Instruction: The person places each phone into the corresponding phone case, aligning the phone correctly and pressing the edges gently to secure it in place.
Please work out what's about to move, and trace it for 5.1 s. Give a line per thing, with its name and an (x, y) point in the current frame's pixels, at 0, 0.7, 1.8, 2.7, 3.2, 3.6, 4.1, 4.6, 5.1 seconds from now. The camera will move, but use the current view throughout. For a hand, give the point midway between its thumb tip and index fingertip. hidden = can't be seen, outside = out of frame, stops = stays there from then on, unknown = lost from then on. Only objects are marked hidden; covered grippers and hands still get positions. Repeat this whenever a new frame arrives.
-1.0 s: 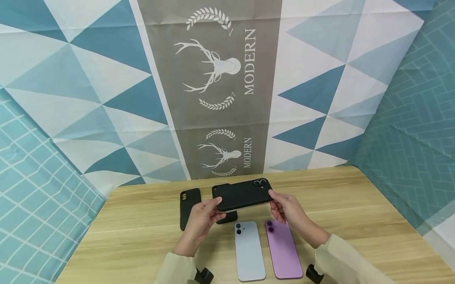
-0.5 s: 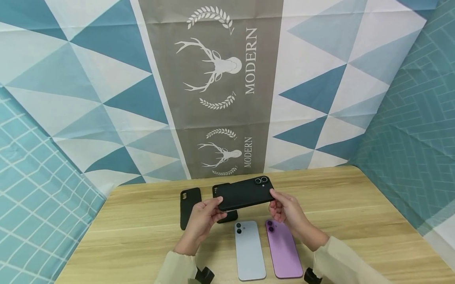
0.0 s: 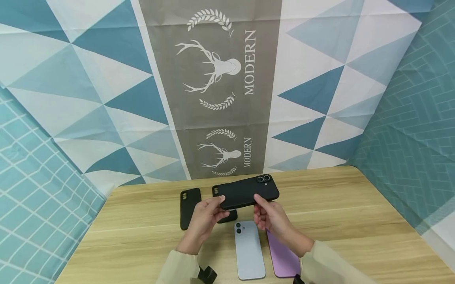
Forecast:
left hand: (222, 202) (223, 202) (228, 204) (228, 210) (231, 210) (230, 212) (230, 211) (234, 209) (236, 211)
right hand: (254, 206) (249, 207) (241, 213) (234, 217) (234, 216) (236, 218) (240, 214) (249, 200) (251, 197)

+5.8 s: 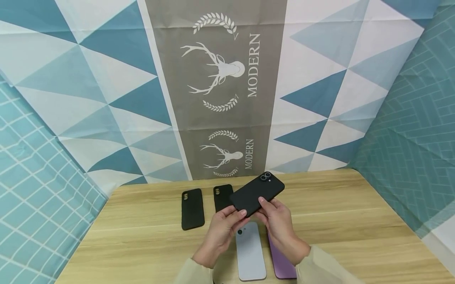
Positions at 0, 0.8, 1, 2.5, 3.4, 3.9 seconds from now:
phone in a black case: (257, 194) (262, 194) (268, 194) (293, 192) stops
left hand: (241, 210) (236, 211) (221, 204) (178, 205) (180, 209) (180, 210)
right hand: (256, 199) (268, 195) (275, 194) (302, 188) (299, 186) (295, 189)

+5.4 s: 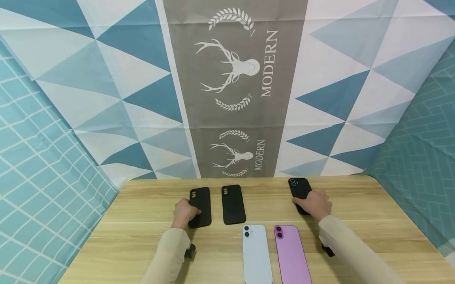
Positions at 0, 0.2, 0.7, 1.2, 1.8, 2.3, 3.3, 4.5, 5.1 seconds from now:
right hand: (300, 205) (301, 205) (290, 218) (286, 236) (286, 239) (288, 237) (294, 236) (291, 235) (293, 230)

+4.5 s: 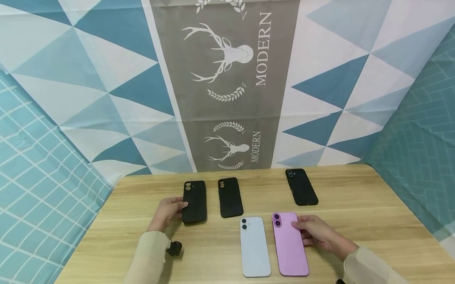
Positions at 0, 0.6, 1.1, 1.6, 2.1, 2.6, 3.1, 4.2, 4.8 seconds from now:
black phone case: (195, 201) (196, 200) (200, 202) (207, 203) (217, 205) (223, 204) (228, 205) (237, 208) (242, 208)
purple phone: (290, 244) (290, 241) (288, 233) (286, 227) (281, 224) (275, 219) (270, 216) (263, 214) (263, 212)
left hand: (180, 203) (181, 202) (186, 204) (192, 205) (202, 205) (209, 205) (215, 205) (223, 206) (227, 207)
right hand: (289, 228) (290, 222) (288, 217) (286, 212) (281, 208) (276, 203) (272, 199) (265, 197) (262, 195)

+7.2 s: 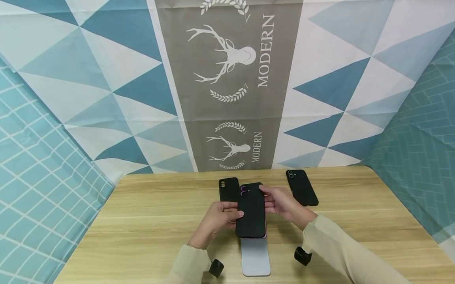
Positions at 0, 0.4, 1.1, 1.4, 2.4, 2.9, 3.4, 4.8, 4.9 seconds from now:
black phone case: (251, 211) (252, 211) (252, 212) (253, 214) (258, 230) (258, 232) (245, 209) (239, 196) (239, 197)
purple phone: (252, 211) (252, 211) (252, 212) (253, 214) (258, 230) (258, 232) (245, 209) (239, 196) (239, 197)
left hand: (237, 211) (238, 212) (240, 215) (241, 217) (237, 209) (237, 213) (220, 201) (212, 195) (211, 195)
right hand: (255, 192) (253, 196) (253, 195) (251, 199) (244, 211) (243, 210) (252, 206) (256, 214) (256, 213)

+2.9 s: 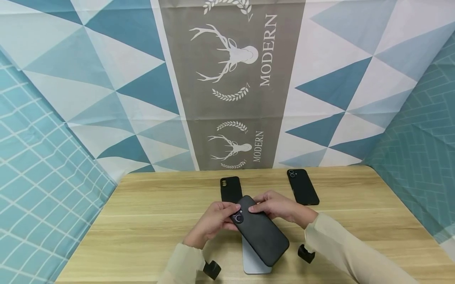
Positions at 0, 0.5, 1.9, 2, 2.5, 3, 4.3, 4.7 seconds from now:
black phone case: (259, 230) (246, 208) (241, 195) (241, 195) (242, 196) (244, 196) (245, 207) (252, 218)
purple phone: (259, 230) (246, 208) (241, 195) (241, 195) (242, 196) (244, 196) (245, 207) (252, 218)
left hand: (239, 212) (221, 200) (213, 194) (213, 194) (214, 194) (220, 194) (230, 213) (237, 219)
right hand: (244, 209) (253, 205) (257, 212) (258, 212) (260, 212) (258, 203) (256, 202) (250, 206)

